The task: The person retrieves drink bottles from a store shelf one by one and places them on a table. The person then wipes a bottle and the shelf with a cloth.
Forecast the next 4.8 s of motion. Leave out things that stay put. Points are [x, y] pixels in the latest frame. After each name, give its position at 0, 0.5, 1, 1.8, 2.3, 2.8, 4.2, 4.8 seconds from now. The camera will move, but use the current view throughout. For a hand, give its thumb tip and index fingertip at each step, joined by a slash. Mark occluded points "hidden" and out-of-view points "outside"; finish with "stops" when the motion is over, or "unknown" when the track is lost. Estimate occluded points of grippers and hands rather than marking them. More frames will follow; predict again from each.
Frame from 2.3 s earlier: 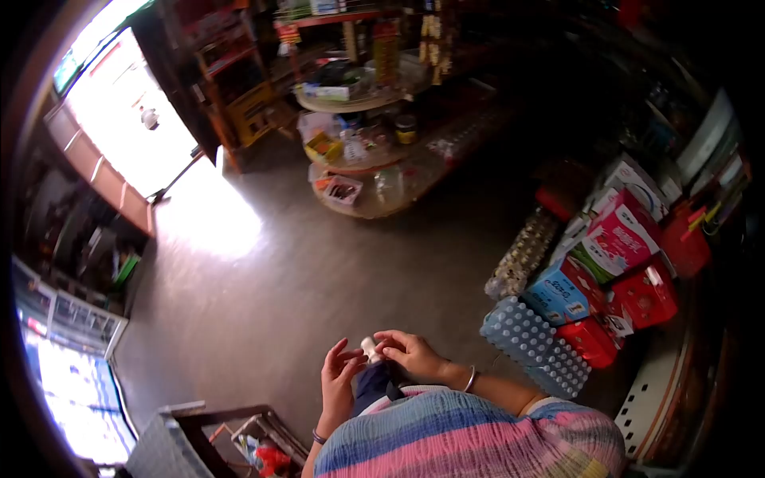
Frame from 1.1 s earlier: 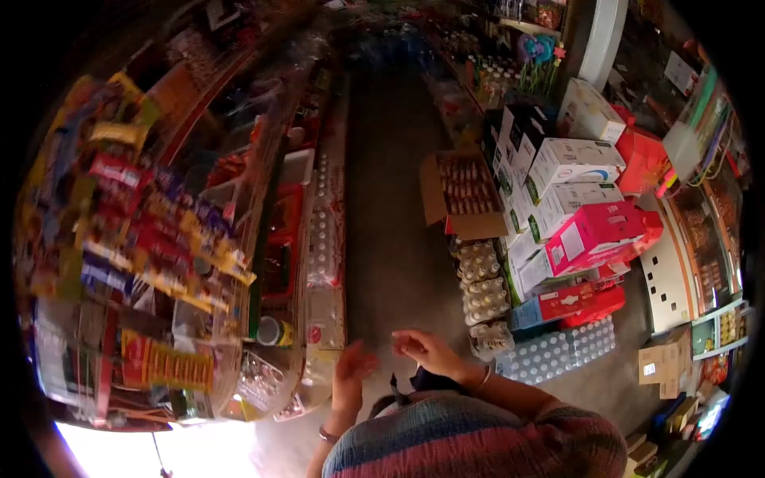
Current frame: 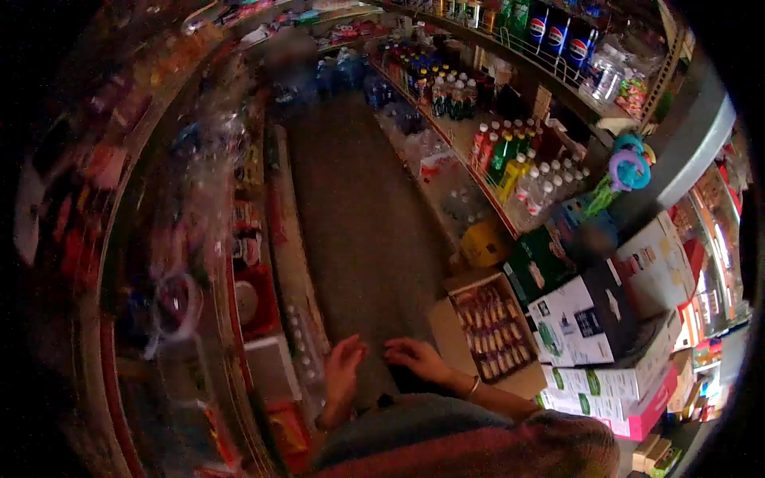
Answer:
clear sports drink bottle with green label: [439, 98] [439, 98] [439, 98] [435, 97] [434, 99] [436, 85] [445, 335] outside
left hand: [359, 348]/[356, 335] [365, 213]/[367, 209] [376, 122]/[377, 122] [432, 100]/[432, 97] [431, 96]/[434, 94] [424, 92]/[433, 86] [410, 274]/[441, 297] outside
right hand: [394, 355]/[389, 342] [387, 193]/[383, 186] [389, 114]/[388, 111] [434, 84]/[442, 78] [433, 90]/[439, 88] [427, 69]/[434, 61] [433, 291]/[452, 314] outside

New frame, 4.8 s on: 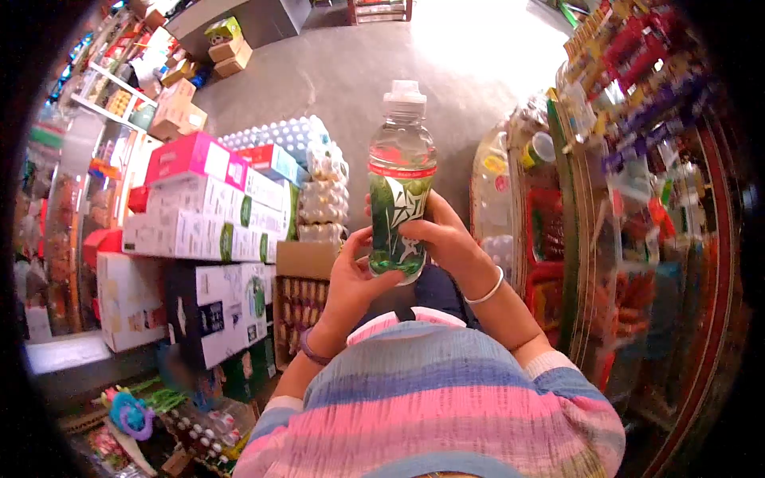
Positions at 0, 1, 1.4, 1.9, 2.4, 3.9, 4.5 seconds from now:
clear sports drink bottle with green label: [400, 185] outside outside outside outside outside outside
left hand: [401, 277]/[378, 231] outside outside outside outside outside outside
right hand: [404, 229]/[386, 190] outside outside outside outside outside outside

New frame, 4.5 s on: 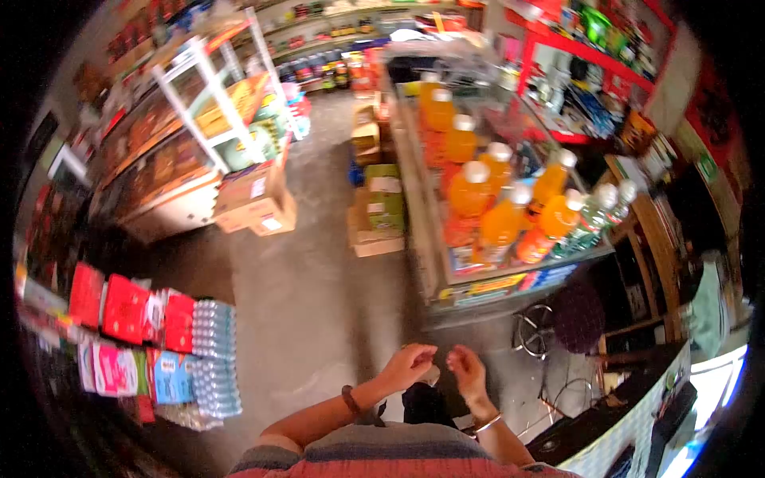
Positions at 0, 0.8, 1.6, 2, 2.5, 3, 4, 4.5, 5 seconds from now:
left hand: [429, 363]/[433, 350] outside outside outside [113, 469]/[114, 468] [103, 454]/[103, 452] [76, 403]/[76, 401] [71, 374]/[71, 371] [75, 352]/[74, 347]
right hand: [453, 360]/[456, 348] [198, 477]/[199, 477] [143, 473]/[146, 476] [121, 472]/[124, 473] [109, 457]/[111, 459] [95, 442]/[96, 443] [75, 396]/[76, 396] [68, 366]/[68, 365] [66, 345]/[65, 341]

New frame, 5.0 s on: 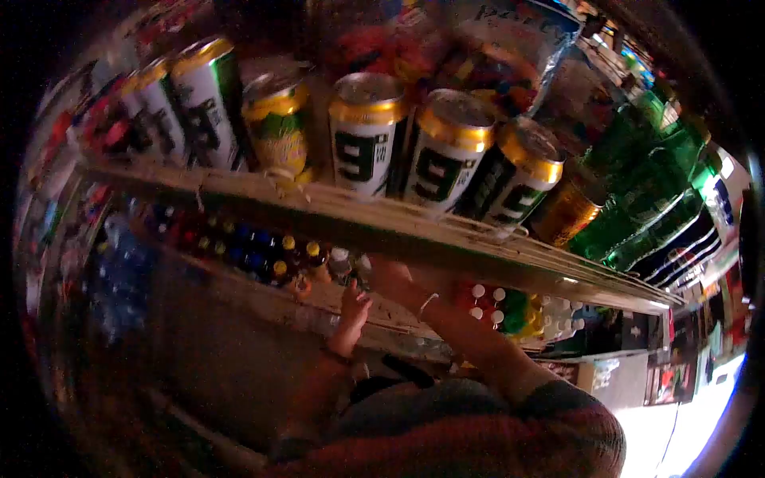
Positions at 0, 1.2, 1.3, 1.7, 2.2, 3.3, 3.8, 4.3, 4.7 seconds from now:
clear sports drink bottle with green label: [363, 275] [476, 385] [504, 407] [574, 468] [630, 453] [677, 416] [689, 390] [695, 379] [700, 373]
left hand: [367, 300]/[353, 278] [457, 397]/[460, 375] [484, 420]/[489, 398] outside/[565, 466] [614, 453]/[613, 450] [670, 413]/[669, 418] [687, 390]/[685, 391] [692, 379]/[689, 382] [697, 372]/[695, 375]
right hand: [369, 269]/[370, 254] [505, 411]/[530, 388] [528, 437]/[553, 416] outside/[600, 472] [643, 452]/[650, 449] [682, 419]/[688, 413] [690, 390]/[694, 387] [695, 382]/[698, 380] [700, 376]/[702, 374]

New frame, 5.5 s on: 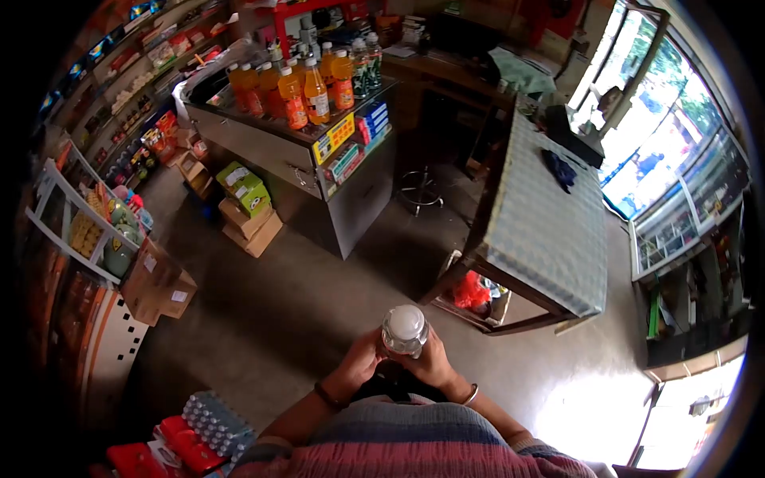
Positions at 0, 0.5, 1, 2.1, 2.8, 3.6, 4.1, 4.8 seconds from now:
clear sports drink bottle with green label: [404, 332] [377, 144] [317, 101] [315, 99] [315, 99] hidden hidden hidden
left hand: [384, 327]/[397, 330] [358, 178]/[355, 173] [320, 138]/[311, 120] [308, 157]/[302, 137] [466, 376]/[489, 369] outside outside unknown
right hand: [392, 354]/[406, 320] [367, 179]/[375, 154] [316, 125]/[326, 106] [325, 155]/[338, 138] [455, 413]/[462, 408] outside outside unknown

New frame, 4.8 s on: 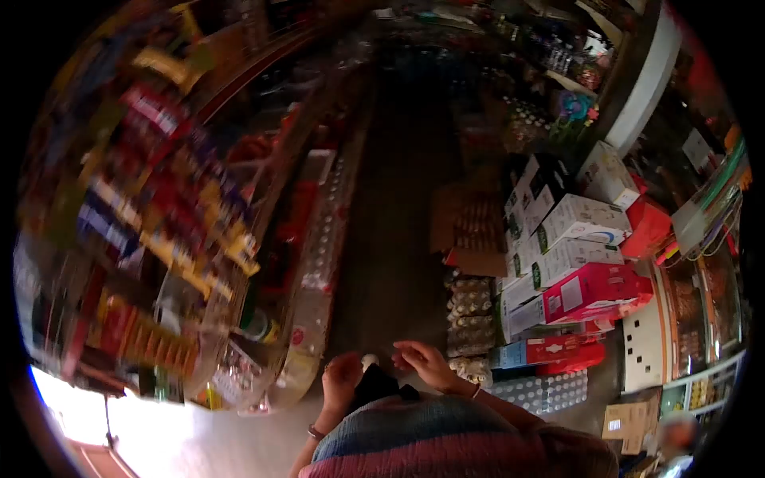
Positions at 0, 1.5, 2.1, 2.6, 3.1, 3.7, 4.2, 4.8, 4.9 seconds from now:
clear sports drink bottle with green label: hidden [498, 85] [498, 85] [498, 85] [497, 83] [491, 82] [485, 82] [455, 91] [447, 93]
left hand: [358, 367]/[354, 356] [412, 99]/[413, 97] [443, 73]/[445, 73] [473, 80]/[475, 81] [491, 74]/[494, 75] [489, 89]/[492, 90] [481, 79]/[490, 83] [449, 84]/[458, 94] [439, 87]/[446, 98]
right hand: [405, 352]/[396, 344] [429, 91]/[427, 92] [453, 83]/[452, 85] [486, 70]/[486, 72] [499, 69]/[503, 68] [490, 70]/[494, 72] [480, 61]/[491, 61] [452, 63]/[460, 63] [445, 66]/[452, 66]

